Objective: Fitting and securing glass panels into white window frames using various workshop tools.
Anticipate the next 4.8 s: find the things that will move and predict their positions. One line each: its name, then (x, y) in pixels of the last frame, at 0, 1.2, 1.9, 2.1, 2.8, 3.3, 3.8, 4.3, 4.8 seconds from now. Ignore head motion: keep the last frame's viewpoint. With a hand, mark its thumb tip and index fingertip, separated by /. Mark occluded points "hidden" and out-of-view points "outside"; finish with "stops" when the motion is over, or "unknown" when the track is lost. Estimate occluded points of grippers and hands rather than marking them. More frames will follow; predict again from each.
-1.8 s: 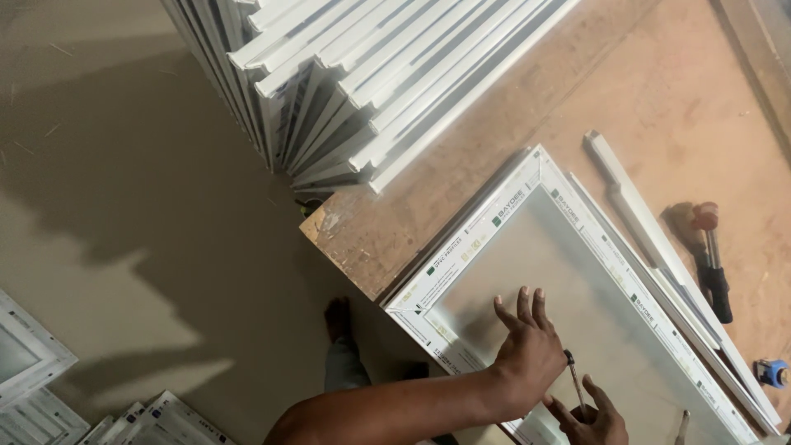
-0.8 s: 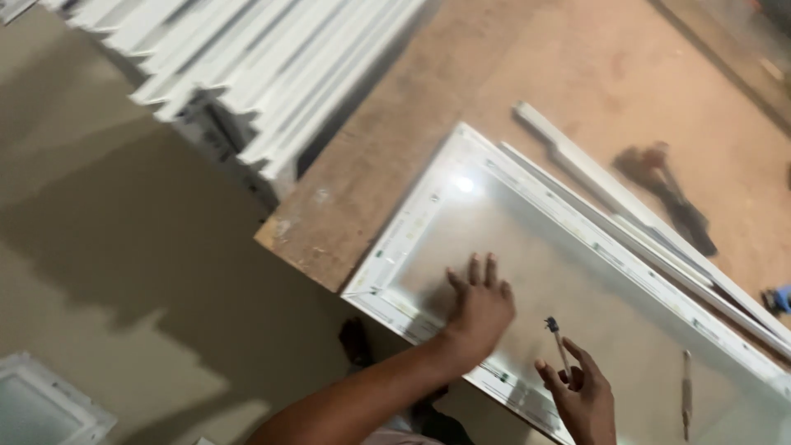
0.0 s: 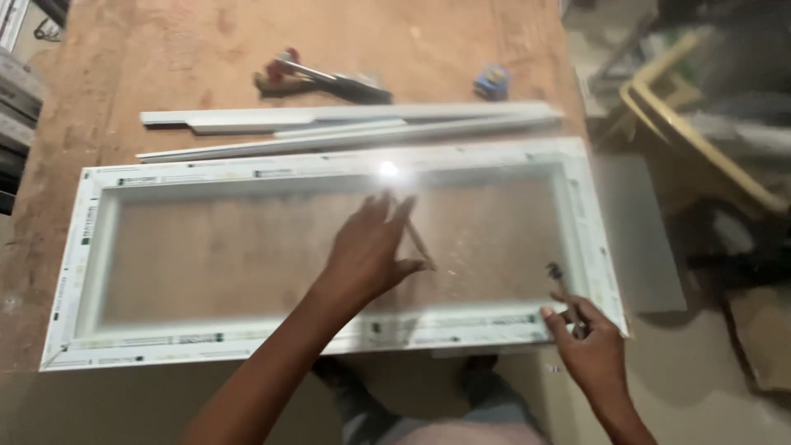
slim pen with dark cap: (567, 298) (618, 317) (613, 321) stops
triangular textured glass piece: (476, 260) (545, 236) (544, 234) (542, 233) (532, 237) (529, 238) stops
long frosted glass pane: (365, 253) (408, 236) (403, 233) stops
left hand: (421, 267)/(404, 194) (563, 243)/(542, 162) (566, 241)/(547, 160) (566, 242)/(547, 161) (564, 241)/(548, 162) (560, 241)/(545, 161) stops
right hand: (545, 307)/(555, 292) (597, 334)/(594, 313) (594, 335)/(590, 315) (595, 335)/(591, 315) (593, 336)/(589, 317) stops

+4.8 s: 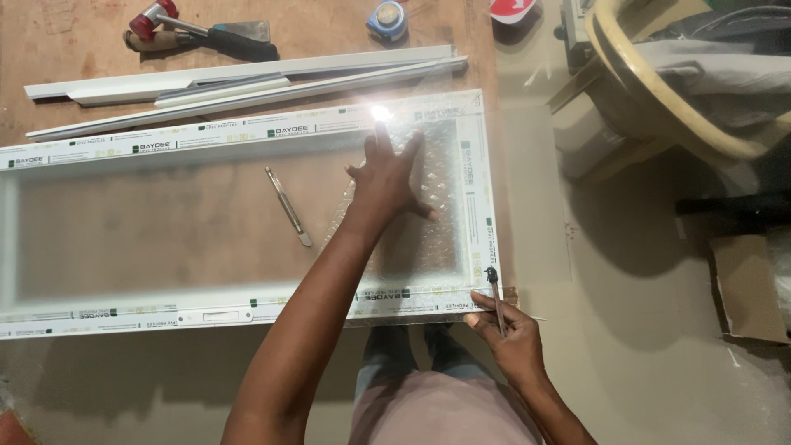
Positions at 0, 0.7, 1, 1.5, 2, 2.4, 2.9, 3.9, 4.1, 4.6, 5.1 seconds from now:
slim pen with dark cap: (498, 303) (495, 303) (496, 301) (499, 304) (512, 311) (499, 304) (516, 207) (514, 170) (525, 221) (548, 315) (454, 124)
right hand: (468, 320)/(473, 296) (468, 321)/(472, 297) (468, 320)/(473, 296) (470, 323)/(475, 299) (482, 325)/(486, 302) (473, 320)/(476, 305) (517, 217)/(511, 203) (485, 173)/(477, 161) (492, 227)/(486, 211) (533, 323)/(503, 299) (452, 130)/(440, 121)

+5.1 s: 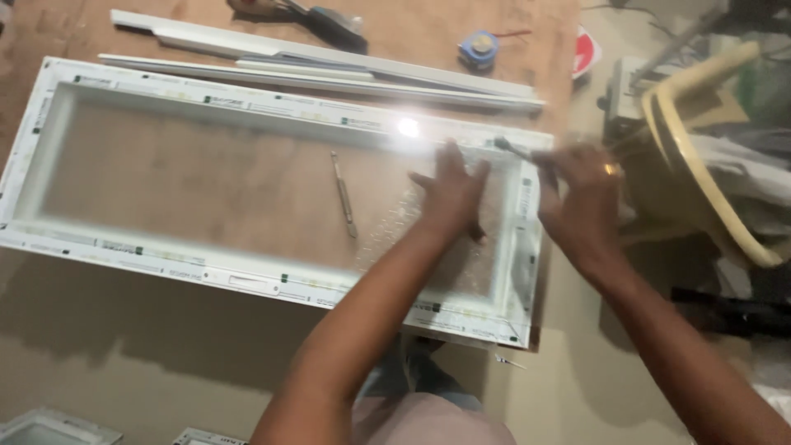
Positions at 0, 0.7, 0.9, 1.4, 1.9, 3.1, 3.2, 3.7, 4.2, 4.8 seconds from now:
slim pen with dark cap: (550, 166) (396, 82) (414, 65) (414, 65) (414, 65) (414, 65) (414, 65) (414, 65) hidden hidden
metal glass cutter: (344, 194) (344, 194) (344, 194) (445, 119) (629, 232) (550, 186) (546, 175) (535, 159) (533, 164) (531, 166)
triangular textured glass piece: (442, 235) (441, 255) (445, 249) (441, 239) (447, 227) (449, 215) (448, 217) (449, 225) stops
left hand: (478, 241)/(484, 160) (487, 201)/(466, 165) (490, 210)/(478, 175) (482, 222)/(481, 165) (476, 232)/(480, 150) (480, 221)/(482, 141) (481, 221)/(482, 142) (482, 208)/(481, 152) (483, 189)/(483, 157) (481, 187)/(485, 154)
right hand: (545, 171)/(536, 159) (383, 97)/(380, 91) (343, 196)/(359, 183) (442, 113)/(451, 117) (636, 222)/(609, 210) (548, 174)/(536, 171) (543, 161)/(532, 160) (528, 147)/(524, 147) (525, 151)/(519, 151) (522, 158)/(519, 153)

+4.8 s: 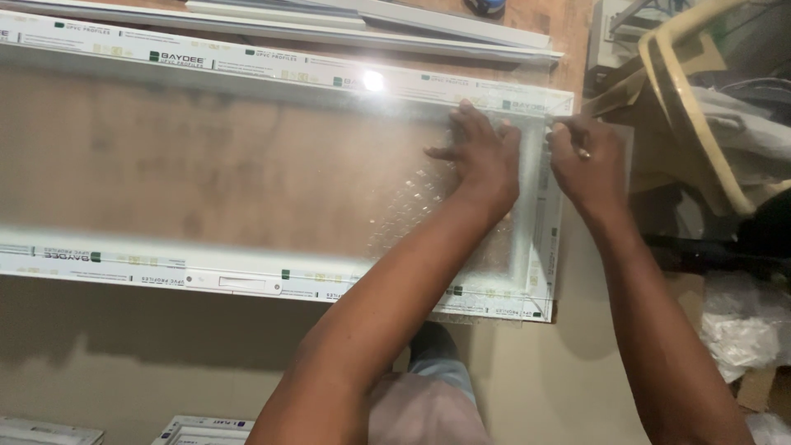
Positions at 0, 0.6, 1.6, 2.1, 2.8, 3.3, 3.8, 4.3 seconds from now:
metal glass cutter: (569, 138) (563, 176) (548, 360) (554, 353) (587, 319) (611, 279) (661, 266) (657, 138)
triangular textured glass piece: (463, 210) (459, 209) (473, 201) (474, 197) (502, 199) (499, 187) (515, 215) (440, 129)
left hand: (500, 162)/(502, 122) (501, 161)/(501, 120) (509, 194)/(514, 115) (514, 195)/(512, 98) (487, 171)/(450, 110) (470, 133)/(439, 117) (461, 162)/(427, 147) (345, 103)/(354, 90)
right hand: (560, 128)/(551, 122) (554, 168)/(548, 157) (537, 339)/(540, 316) (532, 333)/(540, 330) (555, 297)/(573, 298) (579, 268)/(597, 266) (636, 260)/(657, 269) (616, 118)/(633, 127)

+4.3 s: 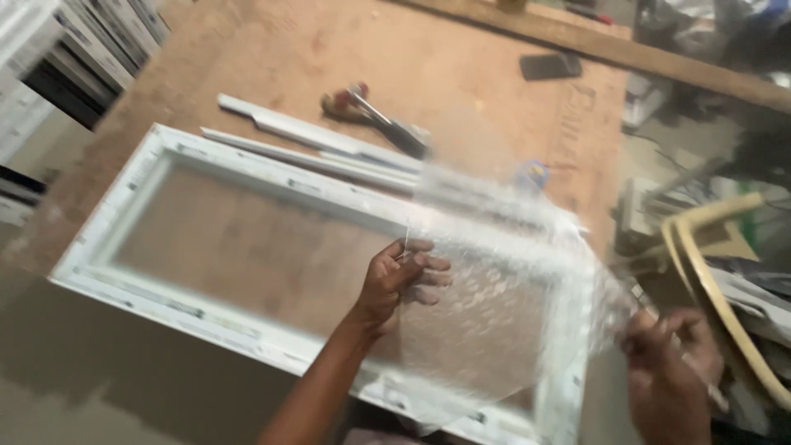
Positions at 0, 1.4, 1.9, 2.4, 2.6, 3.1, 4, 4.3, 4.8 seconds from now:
metal glass cutter: (674, 344) (461, 119) stops
triangular textured glass piece: (488, 290) (392, 81) (380, 67) (375, 83) stops
long frosted glass pane: (340, 269) (340, 269) (340, 269) (341, 267) (352, 277) (359, 279) (317, 262) (332, 289) (332, 289)
small rectangular frosted glass offcut: hidden hidden hidden hidden hidden hidden (609, 379) (608, 351) (620, 327)
left hand: (423, 256)/(431, 247) (374, 78)/(369, 85) (383, 49)/(365, 54) (465, 241)/(465, 213) (482, 281)/(479, 250) (499, 294)/(498, 257) (509, 308)/(506, 269) (562, 347)/(535, 301) (618, 349)/(603, 338)
right hand: (636, 317)/(653, 328) (507, 205)/(521, 183) (642, 377)/(665, 376) (625, 351)/(619, 364) (594, 353)/(589, 365) (607, 357)/(603, 374) (638, 371)/(629, 390) (632, 341)/(623, 359) (647, 322)/(634, 332)

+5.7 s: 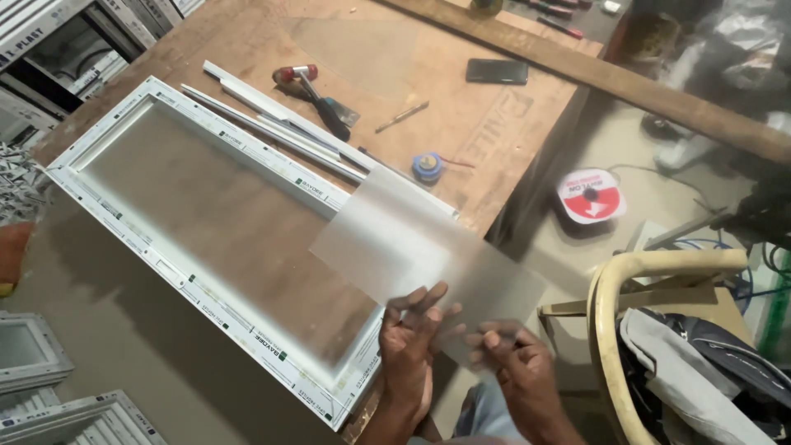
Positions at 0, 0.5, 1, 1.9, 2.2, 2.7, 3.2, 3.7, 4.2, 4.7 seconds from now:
small rectangular frosted glass offcut: (426, 266) (535, 43) outside hidden hidden hidden hidden hidden hidden hidden
left hand: (436, 313)/(426, 293) (486, 202)/(475, 177) (455, 194)/(452, 148) (459, 152)/(453, 125) (469, 147)/(465, 126) (348, 287)/(341, 269) (289, 358)/(250, 362) (300, 354)/(256, 358) (299, 349)/(258, 357) (300, 340)/(268, 354)
right hand: (494, 338)/(485, 330) (583, 115)/(578, 117) outside unknown

